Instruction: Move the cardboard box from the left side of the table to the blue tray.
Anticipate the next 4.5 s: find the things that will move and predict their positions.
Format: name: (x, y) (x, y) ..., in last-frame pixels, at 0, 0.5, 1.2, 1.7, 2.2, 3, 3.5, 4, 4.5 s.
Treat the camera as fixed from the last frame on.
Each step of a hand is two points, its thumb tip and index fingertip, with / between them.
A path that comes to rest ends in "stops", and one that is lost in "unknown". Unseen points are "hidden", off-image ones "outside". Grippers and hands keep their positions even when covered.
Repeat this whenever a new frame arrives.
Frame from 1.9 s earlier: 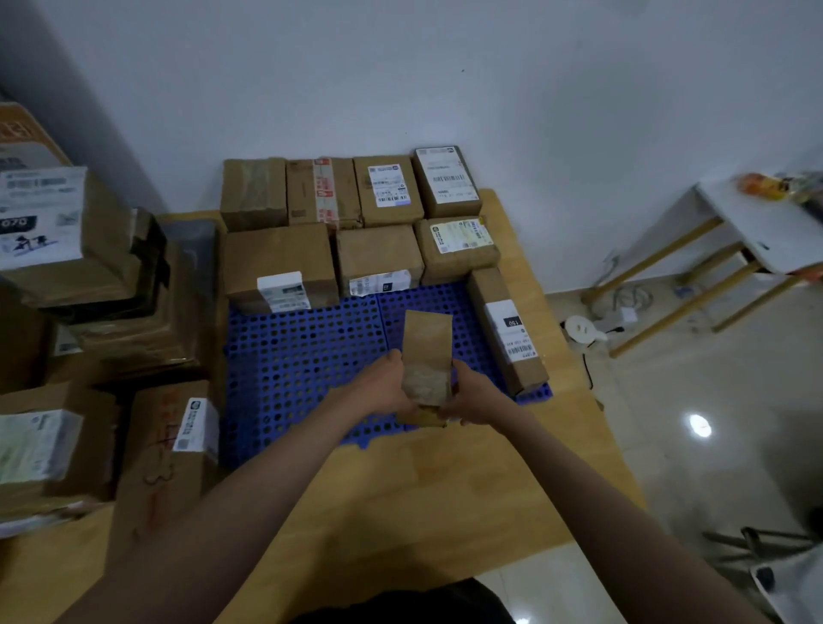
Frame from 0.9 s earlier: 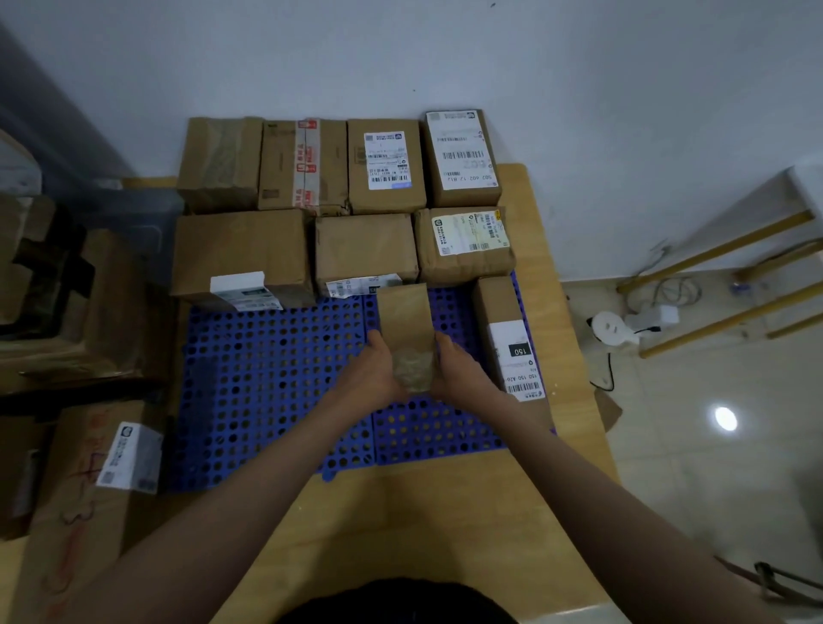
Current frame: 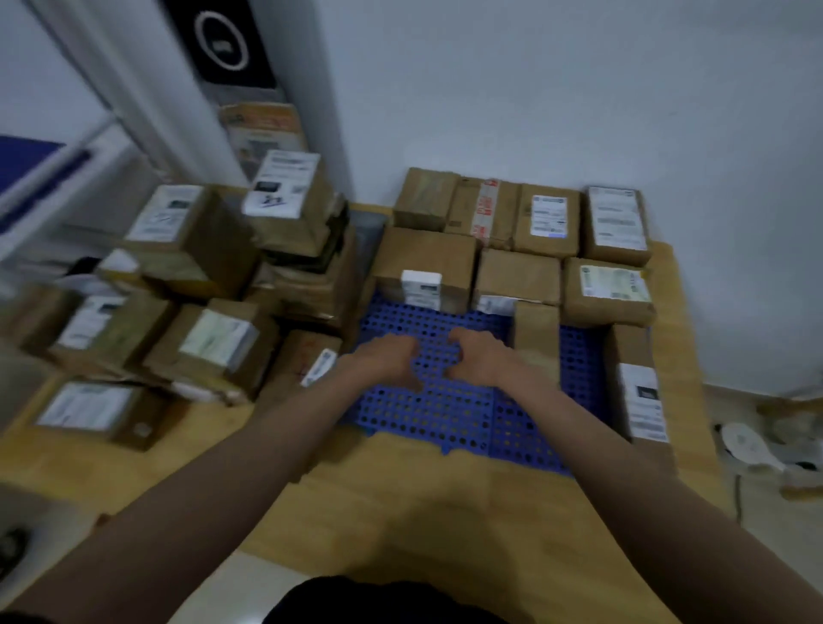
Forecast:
long cardboard box with red handwriting: (300, 371) (300, 371) (302, 396) (421, 390) (573, 387) (585, 375) (580, 378) (582, 383) (586, 382)
left hand: (422, 387)/(416, 354) (267, 433)/(260, 411) (242, 478)/(256, 431) (352, 475)/(364, 394) (536, 481)/(523, 406) (592, 452)/(576, 411) (592, 437)/(563, 412) (576, 445)/(557, 387) (577, 444)/(566, 411)
right hand: (441, 371)/(445, 342) (314, 421)/(325, 413) (280, 473)/(302, 444) (384, 499)/(423, 433) (567, 500)/(600, 434) (611, 458)/(620, 409) (604, 436)/(617, 408) (646, 454)/(655, 420) (629, 439)/(636, 406)

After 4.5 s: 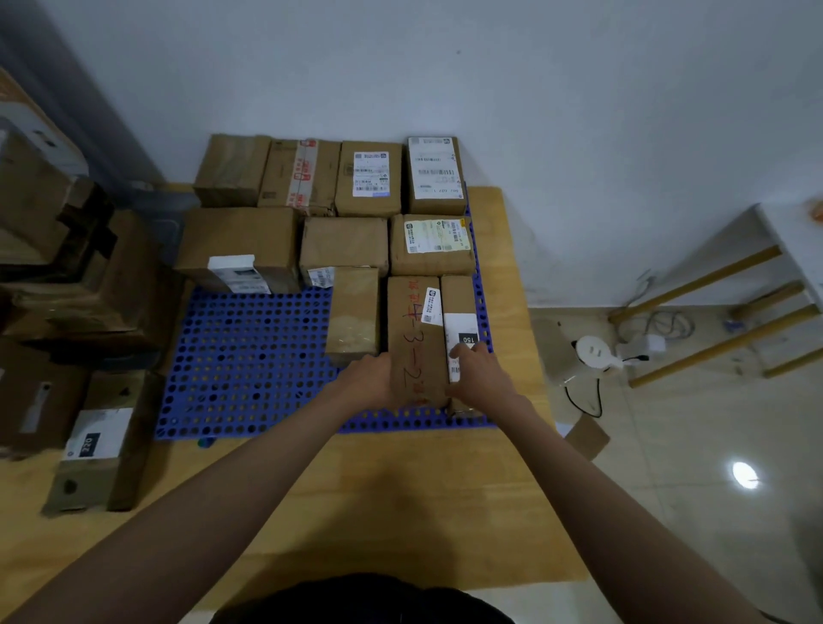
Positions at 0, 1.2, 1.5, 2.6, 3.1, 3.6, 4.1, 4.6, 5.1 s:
narrow cardboard box with 220 label: (103, 439) (103, 439) (98, 439) (187, 425) (282, 372) (256, 381) (317, 406) (340, 396) (332, 392)
left hand: (397, 405)/(391, 375) (53, 530)/(35, 486) (53, 542)/(70, 484) (131, 521)/(137, 454) (247, 443)/(247, 392) (246, 445)/(207, 393) (233, 428)/(266, 370) (278, 423)/(283, 371) (264, 425)/(265, 353)
right hand: (447, 388)/(455, 354) (118, 523)/(144, 487) (76, 533)/(133, 481) (175, 511)/(199, 465) (285, 442)/(299, 404) (249, 470)/(247, 433) (304, 448)/(304, 445) (331, 434)/(337, 427) (322, 439)/(334, 428)

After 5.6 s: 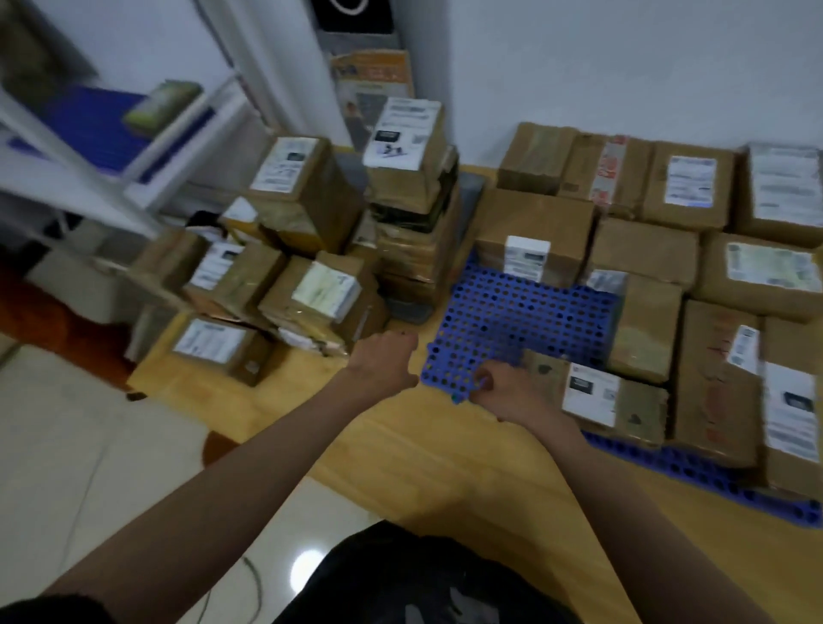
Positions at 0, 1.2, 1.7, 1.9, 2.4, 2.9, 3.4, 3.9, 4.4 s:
small cardboard box with large white barcode label: (219, 347) (246, 351) (272, 388) (304, 406) (411, 423) (496, 368) (532, 330) (498, 318) (485, 309)
left hand: (419, 374)/(414, 341) (190, 373)/(169, 334) (206, 406)/(198, 375) (236, 428)/(229, 393) (346, 461)/(337, 413) (435, 399)/(426, 349) (477, 339)/(477, 292) (473, 291)/(483, 244) (482, 323)/(480, 261)
right hand: (465, 392)/(472, 384) (210, 373)/(234, 358) (249, 406)/(275, 378) (285, 429)/(318, 395) (411, 485)/(452, 437) (507, 433)/(557, 391) (554, 354)/(582, 338) (503, 343)/(524, 327) (479, 326)/(502, 322)

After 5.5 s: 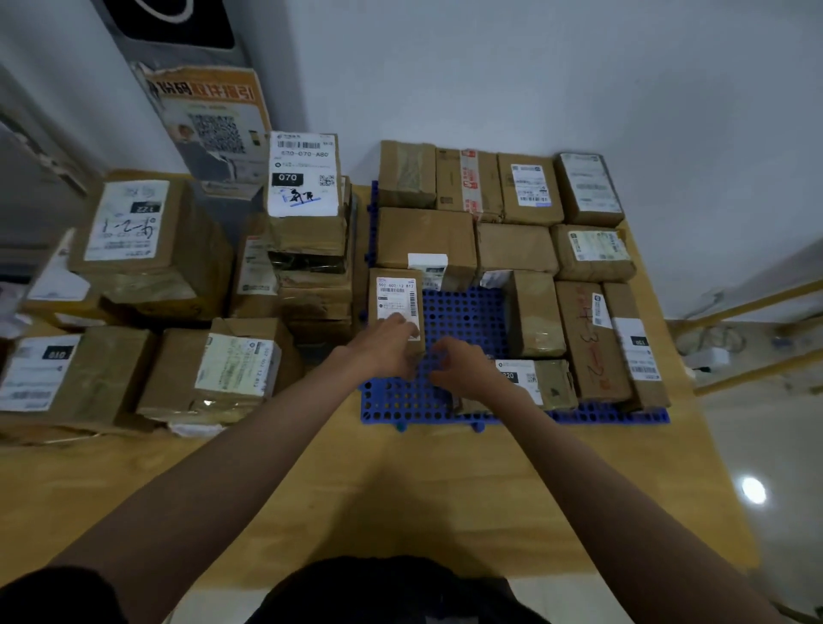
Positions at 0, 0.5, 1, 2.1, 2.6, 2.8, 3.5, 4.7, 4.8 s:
cardboard box marked 4-3-11: outside outside outside outside outside outside (381, 421) (419, 377) (420, 375)
left hand: (416, 375)/(416, 331) (358, 433)/(353, 381) (237, 502)/(229, 452) outside outside outside (339, 486)/(366, 348) (386, 413)/(395, 336) (386, 411)/(395, 335)
right hand: (429, 375)/(433, 355) (373, 413)/(370, 389) (252, 472)/(257, 436) outside outside outside (438, 455)/(409, 441) (446, 388)/(450, 390) (446, 386)/(453, 387)

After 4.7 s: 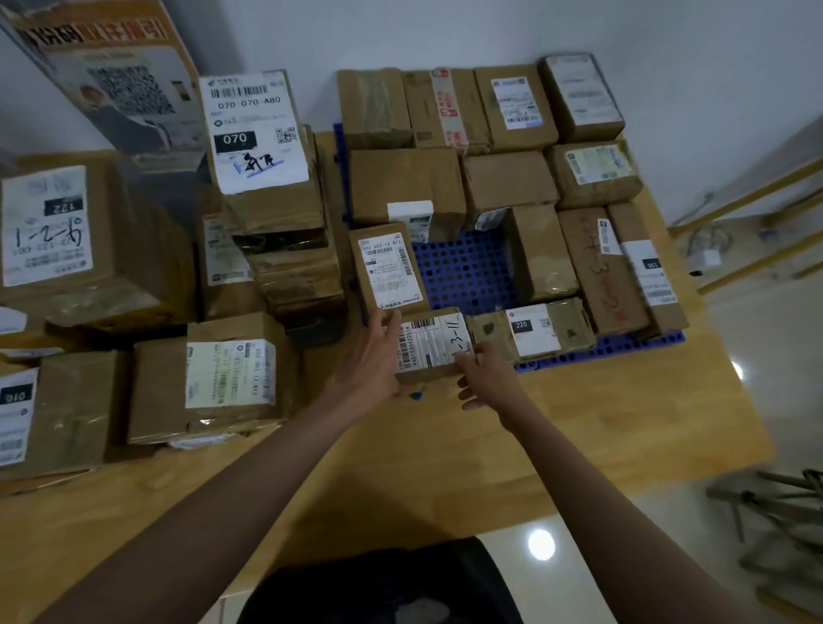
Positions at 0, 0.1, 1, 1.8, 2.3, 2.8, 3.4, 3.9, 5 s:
cardboard box with 122 label marked 1-2-19: (67, 238) (67, 238) (67, 238) (67, 238) (67, 238) (67, 238) (61, 247) (73, 238) (362, 421)
left hand: (401, 390)/(395, 306) (401, 388)/(395, 305) (418, 383)/(387, 301) (434, 343)/(391, 281) (411, 336)/(389, 303) (254, 383)/(236, 356) (42, 338)/outside (60, 331)/(13, 260) (390, 557)/(336, 470)
right hand: (460, 353)/(464, 352) (459, 351)/(466, 348) (466, 371)/(468, 357) (423, 310)/(428, 307) (384, 303)/(388, 287) (259, 358)/(262, 351) (115, 313)/(132, 274) (75, 308)/(82, 266) (412, 541)/(431, 482)

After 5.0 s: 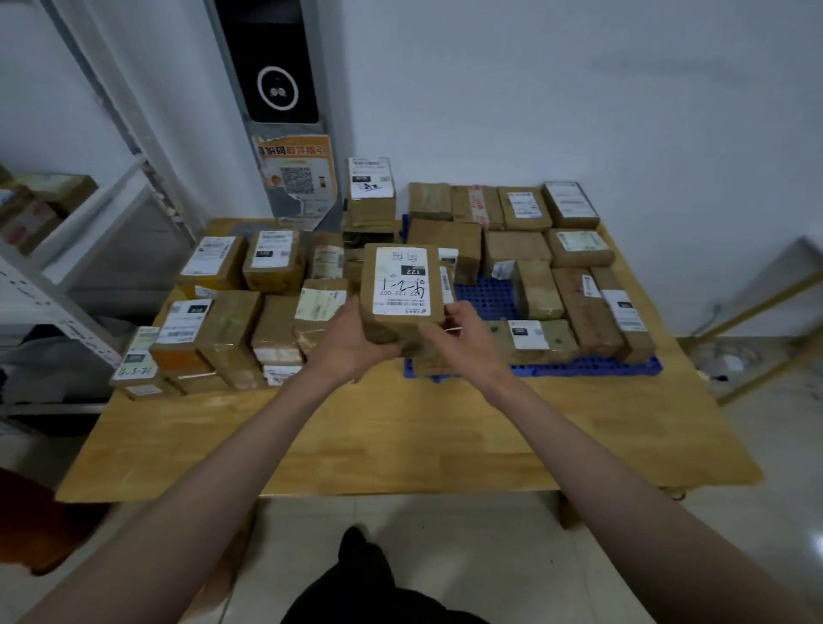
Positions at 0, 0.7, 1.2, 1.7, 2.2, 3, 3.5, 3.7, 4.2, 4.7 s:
cardboard box with 122 label marked 1-2-19: (403, 291) (506, 238) (501, 267) (493, 275) (482, 284) stops
left hand: (408, 345)/(387, 300) (495, 273)/(478, 239) (492, 295)/(476, 271) (486, 300)/(470, 281) (465, 292)/(448, 282) (466, 295)/(452, 285) (456, 290)/(443, 286) (424, 299)/(413, 294) (352, 297)/(344, 297) (214, 329)/(199, 319)
right hand: (422, 322)/(435, 312) (531, 256)/(531, 251) (525, 289)/(528, 280) (514, 289)/(518, 283) (498, 299)/(506, 280) (492, 302)/(497, 290) (459, 279)/(459, 273) (426, 285)/(424, 277) (359, 288)/(355, 279) (236, 322)/(241, 315)

